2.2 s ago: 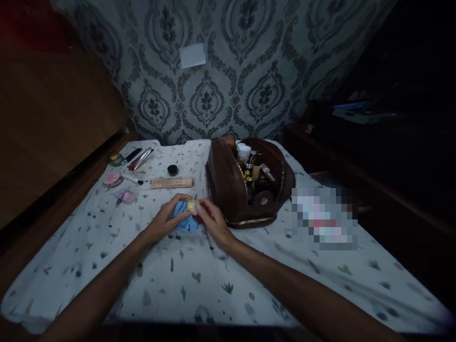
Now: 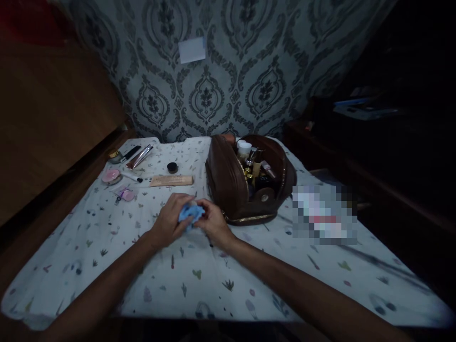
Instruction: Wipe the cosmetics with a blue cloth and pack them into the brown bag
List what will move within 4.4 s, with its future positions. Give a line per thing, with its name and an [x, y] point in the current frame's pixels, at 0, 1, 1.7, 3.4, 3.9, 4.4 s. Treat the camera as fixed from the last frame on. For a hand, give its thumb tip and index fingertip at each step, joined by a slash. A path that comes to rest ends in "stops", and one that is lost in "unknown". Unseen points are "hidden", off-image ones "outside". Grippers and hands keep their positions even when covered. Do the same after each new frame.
blue cloth: [190, 214] [183, 217] [194, 213] [222, 184] stops
small cream jar: hidden [193, 212] [216, 202] hidden hidden hidden
left hand: [191, 213]/[193, 199] [195, 214]/[191, 206] [199, 196]/[199, 197] [221, 180]/[238, 169] stops
right hand: [188, 220]/[192, 206] [189, 219]/[192, 211] [204, 214]/[211, 198] unknown

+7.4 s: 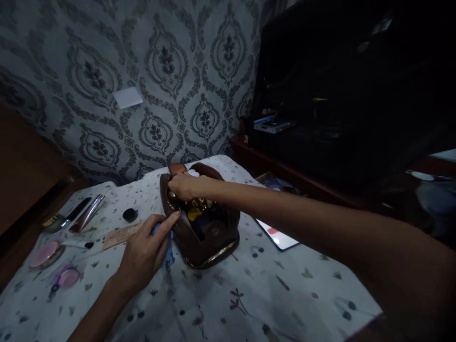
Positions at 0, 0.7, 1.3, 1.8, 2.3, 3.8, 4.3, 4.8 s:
blue cloth: [164, 243] [131, 228] [131, 244] [151, 297] [155, 309] hidden [179, 240] hidden
small black jar: [130, 215] [133, 212] [140, 219] [157, 267] [153, 277] [171, 304] [236, 269] [221, 222]
left hand: [166, 230]/[180, 211] [136, 211]/[134, 205] [141, 224]/[139, 212] [152, 283]/[158, 250] [149, 291]/[155, 261] unknown
right hand: [178, 193]/[175, 193] [203, 249]/[191, 240] [176, 281]/[164, 258] [158, 270]/[158, 257] [152, 301]/[153, 269] outside/[168, 288] [246, 305]/[228, 252] [218, 234]/[213, 207]

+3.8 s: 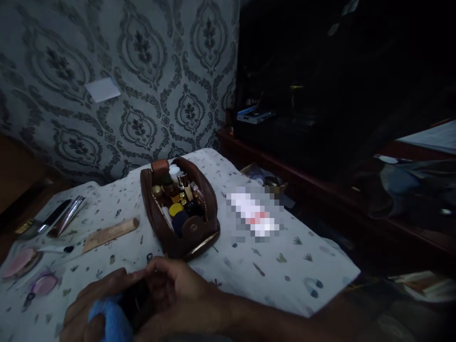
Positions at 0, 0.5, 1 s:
small black jar: [137, 302] [203, 254] [186, 208]
right hand: outside/[137, 286] [202, 297]/[192, 245] [177, 229]/[175, 202]

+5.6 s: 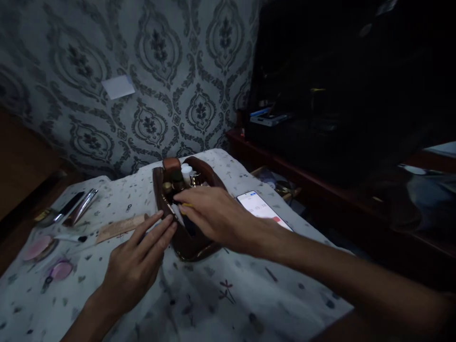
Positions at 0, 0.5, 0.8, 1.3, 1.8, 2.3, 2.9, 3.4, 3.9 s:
blue cloth: hidden [122, 251] [125, 249] [106, 245] [78, 252] [113, 294] [99, 294] [103, 290] [101, 290]
white tube with black cap: [71, 237] [71, 237] [71, 237] [74, 231] [77, 225] [127, 264] [126, 266] [132, 265] [125, 265]
left hand: [158, 243]/[178, 226] [123, 225]/[128, 215] [134, 228]/[133, 216] [97, 225]/[104, 216] [87, 228]/[89, 227] [121, 251]/[120, 266] [110, 257]/[121, 249] [111, 257]/[117, 256] [113, 259]/[117, 252]

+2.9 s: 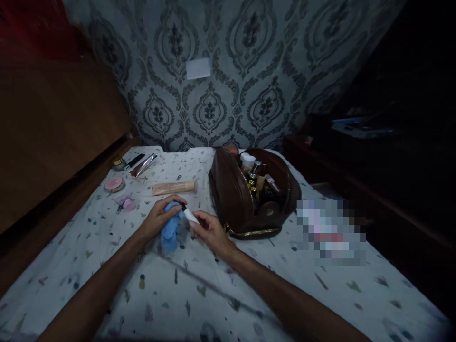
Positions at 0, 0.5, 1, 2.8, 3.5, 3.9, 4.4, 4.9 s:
white tube with black cap: [191, 218] [194, 219] [191, 216] [191, 219] [188, 224] [186, 219] [181, 232] [180, 247]
right hand: [188, 222]/[184, 219] [191, 223]/[190, 215] [192, 215]/[191, 223] [192, 222]/[193, 224] [193, 223]/[183, 232] [188, 226]/[187, 231] [184, 228]/[180, 227] [187, 224]/[185, 213]

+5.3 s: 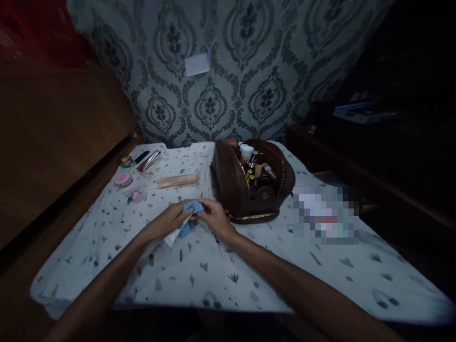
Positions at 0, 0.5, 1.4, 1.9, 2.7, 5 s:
blue cloth: [190, 214] [174, 218] [162, 216] [188, 205] [235, 185] [169, 191]
white tube with black cap: [177, 231] [186, 212] [179, 206] [202, 185] [285, 155] hidden
left hand: [196, 211]/[197, 216] [178, 223]/[179, 219] [171, 191]/[164, 195] unknown
right hand: [190, 209]/[190, 208] [193, 204]/[198, 207] [190, 214]/[195, 213] [206, 208]/[212, 207] [289, 166]/[287, 160] [236, 144]/[230, 142]

